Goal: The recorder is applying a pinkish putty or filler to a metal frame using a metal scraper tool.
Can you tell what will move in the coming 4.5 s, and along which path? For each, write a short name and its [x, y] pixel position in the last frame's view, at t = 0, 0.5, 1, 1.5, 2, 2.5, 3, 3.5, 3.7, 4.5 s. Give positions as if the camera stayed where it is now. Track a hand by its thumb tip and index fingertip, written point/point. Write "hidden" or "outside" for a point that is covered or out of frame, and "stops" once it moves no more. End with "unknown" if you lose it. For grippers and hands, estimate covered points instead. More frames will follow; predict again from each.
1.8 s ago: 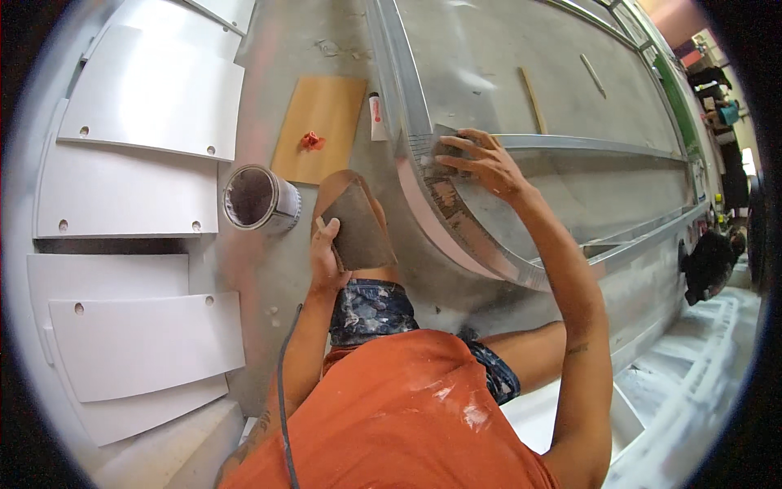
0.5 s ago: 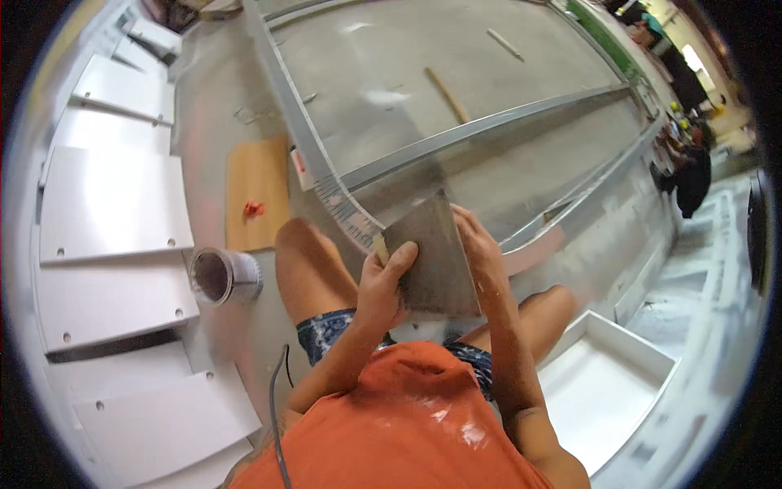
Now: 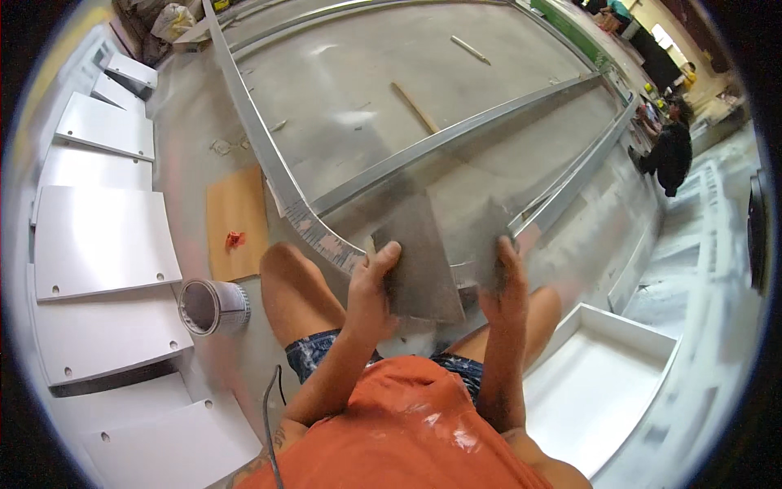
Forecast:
large metal scraper with taped grip: [418, 263] [413, 279] [336, 296] [339, 258] [382, 290] [409, 279] [444, 337] [446, 327] [407, 316] [336, 291]
small metal scraper: [491, 242] [459, 269] [391, 310] [437, 291] [544, 256] [464, 265] [442, 233] [484, 261] [464, 323] [431, 270]
left hand: [396, 247]/[410, 239] [383, 270]/[387, 264] [349, 293]/[368, 307] [327, 274]/[296, 250] [375, 306]/[383, 291] [377, 273]/[391, 259] [407, 334]/[402, 309] [430, 309]/[454, 325] [409, 319]/[429, 331] [322, 318]/[320, 319]
right hand: [499, 248]/[490, 228] [457, 273]/[458, 250] [404, 313]/[401, 301] [439, 298]/[431, 300] [504, 279]/[531, 267] [453, 279]/[457, 248] [460, 243]/[436, 248] [497, 254]/[471, 260] [484, 303]/[465, 301] [454, 260]/[443, 263]

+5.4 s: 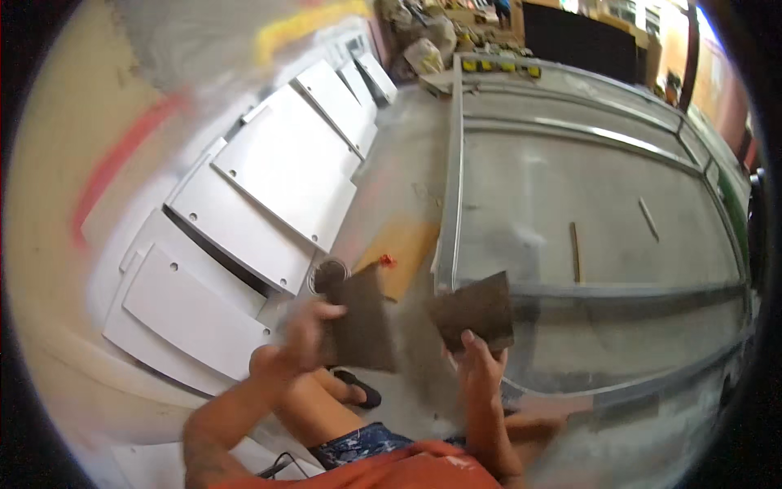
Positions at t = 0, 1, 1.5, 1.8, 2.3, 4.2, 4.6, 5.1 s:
large metal scraper with taped grip: [360, 320] [364, 310] [353, 287] [368, 332] [341, 295] [251, 241] [235, 244] [247, 230]
small metal scraper: [474, 314] [456, 350] [406, 318] [446, 262] [404, 311] [325, 268] [331, 288] [327, 271]
left hand: [330, 300]/[349, 291] [350, 302]/[364, 292] [339, 284]/[349, 282] [356, 319]/[360, 316] [332, 292]/[336, 293] [218, 228]/[230, 216] [207, 233]/[220, 219] [225, 228]/[225, 226]
right hand: [470, 336]/[485, 313] [443, 335]/[427, 335] [424, 304]/[420, 303] [450, 275]/[454, 274] [398, 330]/[397, 311] [327, 254]/[331, 250] [342, 281]/[343, 280] [332, 265]/[330, 262]

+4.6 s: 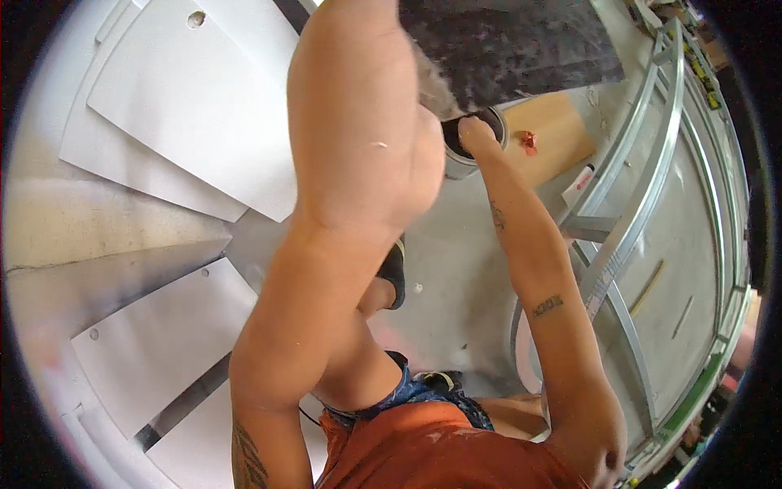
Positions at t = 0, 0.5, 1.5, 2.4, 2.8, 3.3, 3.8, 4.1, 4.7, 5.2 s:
large metal scraper with taped grip: [513, 49] [494, 13] [562, 142] [600, 274] [606, 319] [610, 310] [587, 392] [571, 382] [543, 341] [542, 349]
small metal scraper: [453, 132] [489, 129] [648, 223] [675, 311] [633, 331] [595, 376] [524, 211] [544, 175] [542, 159] [539, 152]
left hand: outside outside [537, 86]/[549, 97] [595, 235]/[606, 236] [609, 285]/[616, 275] [613, 284]/[618, 273] [605, 364]/[603, 365] [569, 337]/[572, 356] [500, 294]/[524, 312] [469, 293]/[498, 306]
right hand: [474, 134]/[474, 132] [503, 129]/[499, 119] [636, 233]/[660, 213] [643, 334]/[665, 328] [618, 329]/[639, 304] [625, 301]/[614, 277] [541, 219]/[545, 217] [533, 180]/[539, 168] [541, 168]/[544, 155] [540, 160]/[540, 148]

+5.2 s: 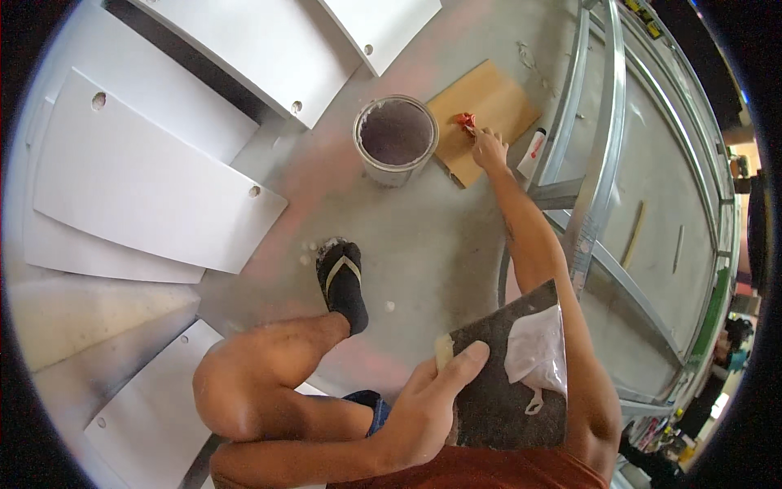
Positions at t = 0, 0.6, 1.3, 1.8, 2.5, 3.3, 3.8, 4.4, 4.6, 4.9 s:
large metal scraper with taped grip: [510, 369] [524, 346] [544, 300] [589, 350] [545, 393] [480, 445] [486, 415] [506, 416] [518, 415] [493, 413]
small metal scraper: [474, 133] [479, 133] [618, 290] [638, 376] [574, 401] [507, 464] [510, 459] [525, 451] [531, 447] [521, 452]
left hand: [401, 332]/[446, 332] [488, 334]/[502, 324] [532, 257]/[554, 254] [585, 330]/[595, 309] [551, 381]/[559, 364] [515, 412]/[518, 412] [502, 401]/[513, 396] [507, 407]/[521, 395] [520, 401]/[533, 391] [521, 372]/[531, 376]
right hand: [477, 141]/[474, 128] [493, 140]/[487, 130] [609, 322]/[615, 319] [634, 387]/[641, 364] [584, 408]/[586, 394] [486, 456]/[530, 457] [474, 486]/[489, 472] [481, 482]/[497, 467] [487, 476]/[504, 461] [492, 447]/[523, 459]

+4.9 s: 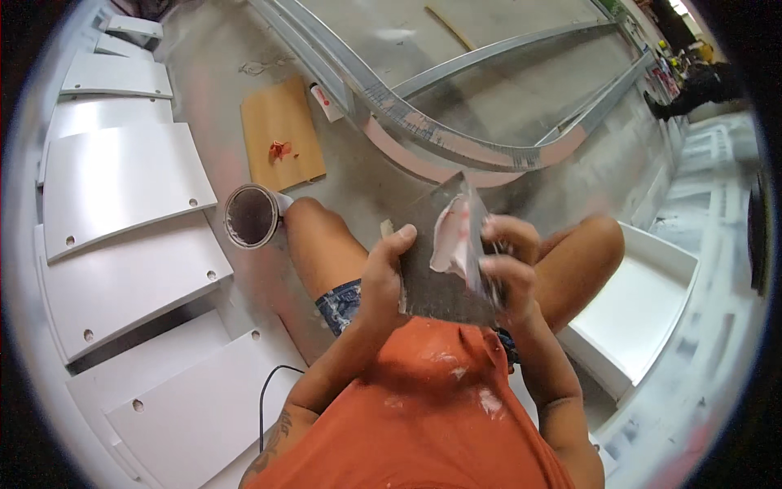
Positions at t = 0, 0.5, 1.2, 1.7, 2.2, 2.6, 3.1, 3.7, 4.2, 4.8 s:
large metal scraper with taped grip: [440, 257] [419, 203] [437, 250] [410, 245] [413, 257] [411, 248] [441, 264] [421, 213] [454, 266] [434, 249]
small metal scraper: [481, 251] [484, 264] [471, 324] [479, 243] [466, 245] [461, 243] [467, 261] [478, 261] [599, 292] [494, 256]
left hand: [403, 222]/[431, 209] [389, 204]/[392, 183] [411, 230]/[441, 225] [389, 234]/[405, 216] [397, 250]/[411, 227] [391, 248]/[405, 224] [408, 237]/[434, 225] [382, 210]/[397, 187] [429, 240]/[448, 231] [416, 231]/[431, 229]
right hand: [471, 272]/[473, 257] [525, 252]/[510, 239] [468, 342]/[500, 333] [499, 287]/[471, 278] [485, 294]/[472, 277] [475, 291]/[461, 276] [457, 279]/[457, 264] [507, 257]/[499, 235] [580, 291]/[601, 267] [514, 291]/[499, 277]

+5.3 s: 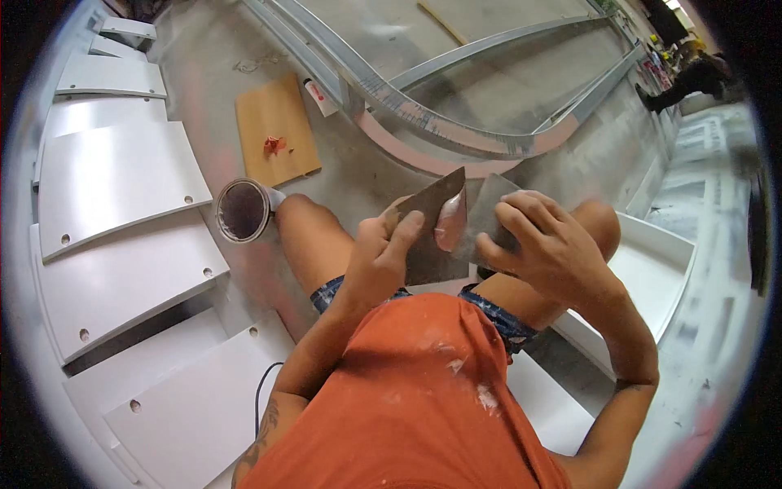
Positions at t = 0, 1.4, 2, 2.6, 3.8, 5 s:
large metal scraper with taped grip: [434, 227] [425, 234] [434, 193] [428, 220] [434, 221] [450, 194]
small metal scraper: [491, 220] [534, 212] [543, 233] [580, 190] [486, 225] [491, 223]
left hand: [419, 214]/[433, 210] [395, 202]/[424, 193] [395, 195]/[399, 182] [399, 210]/[412, 192] [423, 218]/[436, 200] [416, 204]/[424, 174]
right hand: [511, 255]/[495, 237] [525, 225]/[534, 205] [536, 231]/[528, 220] [529, 218]/[553, 192] [508, 266]/[491, 241] [511, 223]/[498, 209]

